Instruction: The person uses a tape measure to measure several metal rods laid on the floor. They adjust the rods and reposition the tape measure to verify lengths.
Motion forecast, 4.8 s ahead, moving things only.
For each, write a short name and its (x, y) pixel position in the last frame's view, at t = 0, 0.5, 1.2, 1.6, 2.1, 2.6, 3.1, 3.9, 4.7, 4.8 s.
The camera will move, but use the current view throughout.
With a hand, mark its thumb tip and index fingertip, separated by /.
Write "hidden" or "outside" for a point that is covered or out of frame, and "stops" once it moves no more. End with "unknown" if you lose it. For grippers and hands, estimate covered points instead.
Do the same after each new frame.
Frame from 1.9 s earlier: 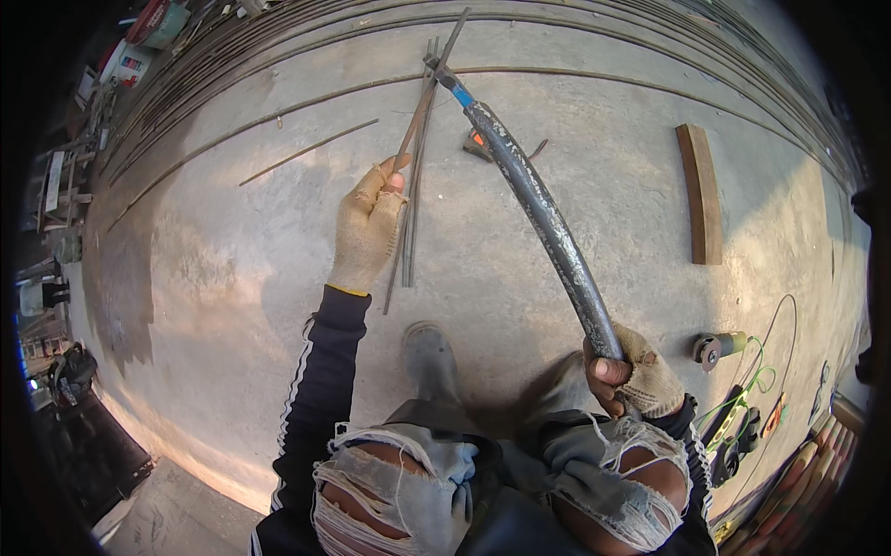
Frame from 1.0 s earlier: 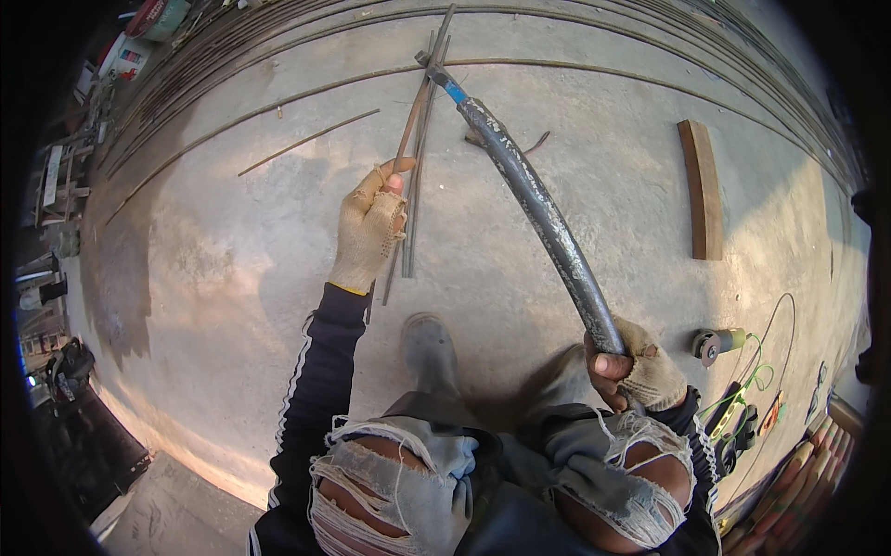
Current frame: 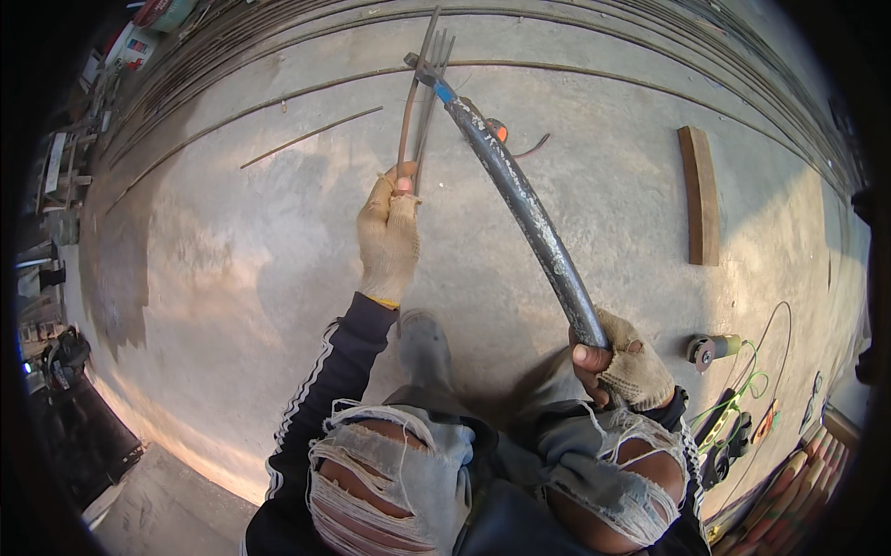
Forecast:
long rebar bender with blue head: (526, 208) (538, 216) (540, 213) (541, 216) (538, 217) (534, 217) (530, 216) (517, 226) (532, 225) (535, 224)
short rusty metal rod: (404, 142) (412, 159) (411, 144) (412, 142) (412, 140) (408, 138) (409, 138) (395, 157) (412, 162) (414, 160)
left hand: (407, 180)/(412, 170) (407, 181)/(424, 175) (405, 170)/(406, 160) (402, 169)/(404, 161) (405, 163)/(406, 153) (401, 163)/(400, 151) (396, 166)/(405, 152) (385, 195)/(399, 169) (395, 227)/(408, 218) (394, 234)/(407, 225)

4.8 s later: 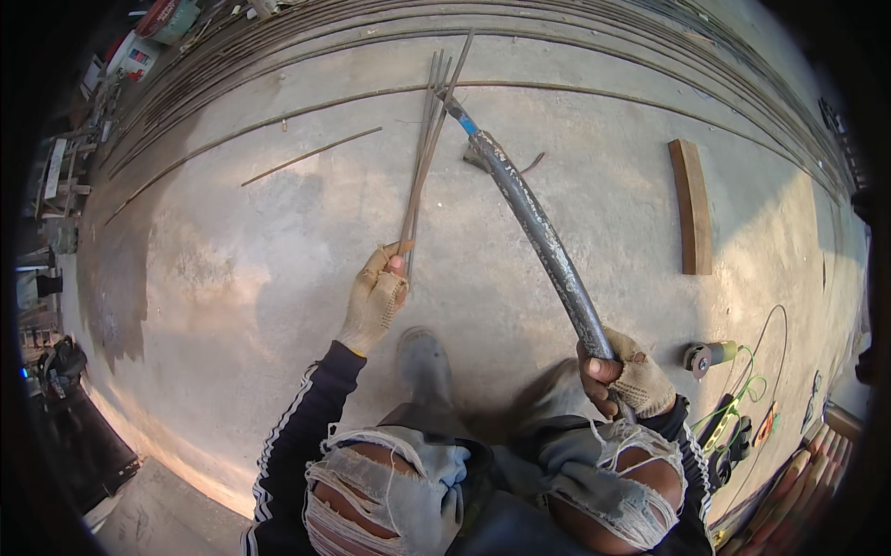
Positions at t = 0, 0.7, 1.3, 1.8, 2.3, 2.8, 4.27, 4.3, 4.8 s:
long rebar bender with blue head: (540, 236) (544, 228) (533, 229) (563, 221) (560, 223) (544, 230) (527, 248) (527, 248) (522, 254)
short rusty metal rod: (420, 175) (423, 169) (420, 168) (441, 144) (452, 112) (440, 108) (428, 133) (427, 132) (423, 142)
left hand: (402, 247)/(413, 238) (396, 243)/(411, 242) (410, 260)/(421, 251) (409, 219)/(423, 220) (419, 179)/(431, 182) (418, 158)/(436, 161) (409, 175)/(423, 189) (409, 176)/(423, 190) (406, 191)/(419, 204)
right hand: (590, 363)/(584, 360) (591, 354)/(586, 353) (586, 355)/(580, 355) (597, 349)/(593, 347) (596, 355)/(590, 349) (588, 364)/(581, 352) (578, 366)/(573, 363) (578, 366)/(573, 362) (572, 370)/(567, 356)

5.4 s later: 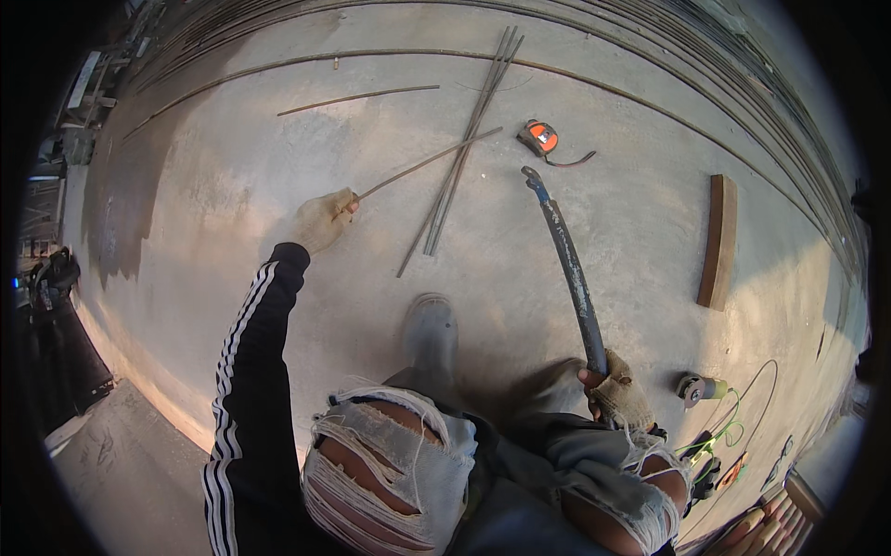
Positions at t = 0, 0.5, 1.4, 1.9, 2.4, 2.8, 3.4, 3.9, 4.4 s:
long rebar bender with blue head: (575, 278) (563, 281) (559, 270) (546, 241) (551, 238) stops
short rusty metal rod: (390, 181) (383, 176) (340, 160) (397, 132) (426, 138) (439, 144) (437, 149) (441, 155) (443, 141)
left hand: (352, 205)/(349, 204) (388, 182)/(390, 201) (347, 157)/(351, 159) (391, 168)/(397, 172) (411, 176)/(411, 169) (424, 181)/(429, 176) (425, 184)/(430, 181) (436, 190)/(441, 186) (431, 174)/(436, 169)
right hand: (578, 371)/(591, 371) (569, 377)/(580, 373) (568, 371)/(584, 374) (565, 355)/(572, 348) (573, 359)/(569, 344) (578, 364)/(574, 356) (573, 363)/(572, 362) stops

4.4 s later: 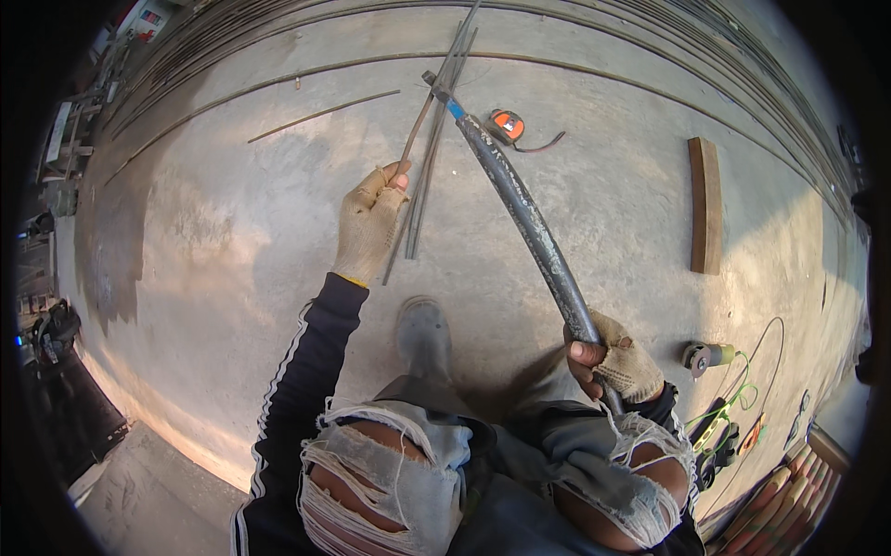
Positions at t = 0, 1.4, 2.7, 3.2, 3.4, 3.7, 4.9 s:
long rebar bender with blue head: (532, 222) (544, 239) (613, 244) (613, 241) (612, 244) (612, 243) (652, 252)
short rusty metal rod: (411, 142) (423, 155) hidden hidden hidden hidden hidden
bundle of short metal rods: (430, 147) (430, 147) (432, 146) (433, 141) (429, 136) (422, 133) (451, 86)
left hand: (403, 175)/(409, 170) (413, 184)/(425, 182) (424, 143)/(414, 135) (449, 131)/(429, 121) (443, 125)/(427, 121) (431, 104)/(430, 110) (450, 48)/(501, 32)
right hand: (570, 344)/(571, 343) (570, 339)/(575, 336) (603, 292)/(620, 296) (604, 291)/(622, 291) (604, 291)/(622, 292) (606, 287)/(625, 288) (525, 211)/(506, 215)

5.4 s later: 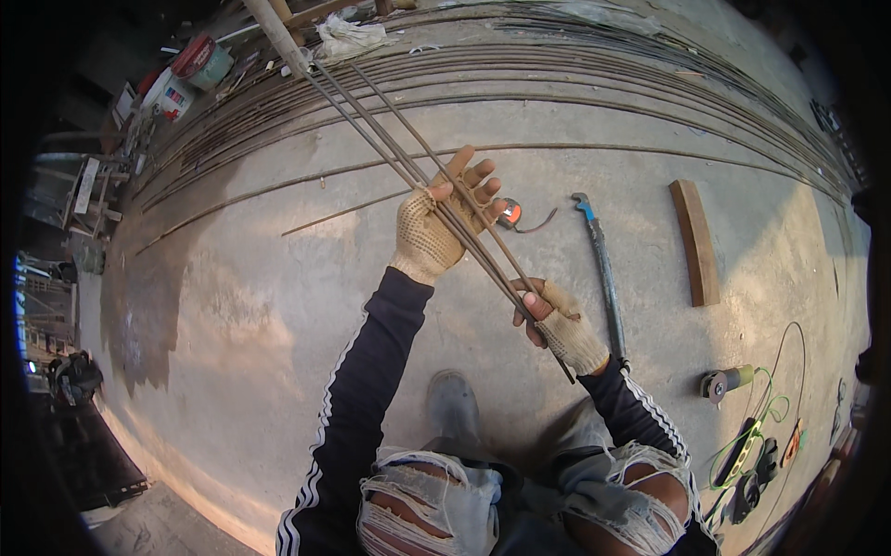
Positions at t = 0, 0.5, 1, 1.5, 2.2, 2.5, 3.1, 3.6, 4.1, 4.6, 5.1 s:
bundle of short metal rods: (448, 206) (440, 214) (451, 226) (454, 234) (477, 247) (529, 270) (588, 217) (541, 234) (488, 208) (442, 282) (433, 320)
left hand: (442, 186)/(472, 149) (438, 201)/(471, 155) (442, 208)/(461, 163) (431, 200)/(440, 172) (416, 209)/(419, 205) (467, 244)/(474, 251) (600, 241)/(587, 201) (558, 240)/(540, 243) (510, 204)/(512, 221) (457, 267)/(468, 288) (442, 304)/(455, 319)
right hand: (529, 291)/(513, 289) (521, 302)/(510, 301) (536, 298)/(526, 305) (542, 298)/(527, 300) (519, 315)/(511, 299) (591, 250)/(562, 256) (645, 98)/(627, 148) (503, 161)/(509, 184) (503, 238)/(532, 172) (502, 367)/(521, 365) (505, 384)/(518, 387)

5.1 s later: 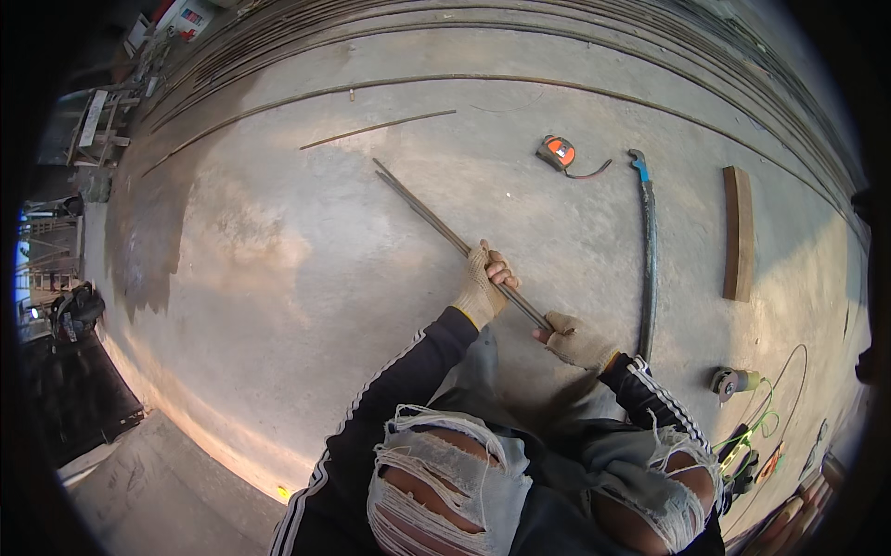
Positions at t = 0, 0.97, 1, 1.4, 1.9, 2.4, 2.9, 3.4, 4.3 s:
bundle of short metal rods: (471, 254) (534, 272) (545, 273) (576, 276) (568, 275) (538, 247) (522, 255) (514, 254) (525, 253)
orange tape measure: (557, 152) (557, 152) (557, 152) (557, 152) (557, 152) (557, 152) (557, 152) (557, 152) (586, 187)
left hand: (480, 237)/(493, 256) (554, 291)/(539, 275) (556, 288)/(539, 273) (560, 280)/(536, 282) (543, 279)/(524, 281) (526, 253)/(515, 243) (520, 258)/(506, 250) (523, 263)/(516, 250) (582, 209)/(587, 165)
right hand: (537, 336)/(548, 339) (612, 305)/(623, 290) (632, 293)/(641, 277) (656, 264)/(661, 239) (627, 266)/(640, 242) (661, 382)/(663, 374) (711, 408)/(716, 401) (691, 426)/(690, 428) (604, 210)/(597, 210)

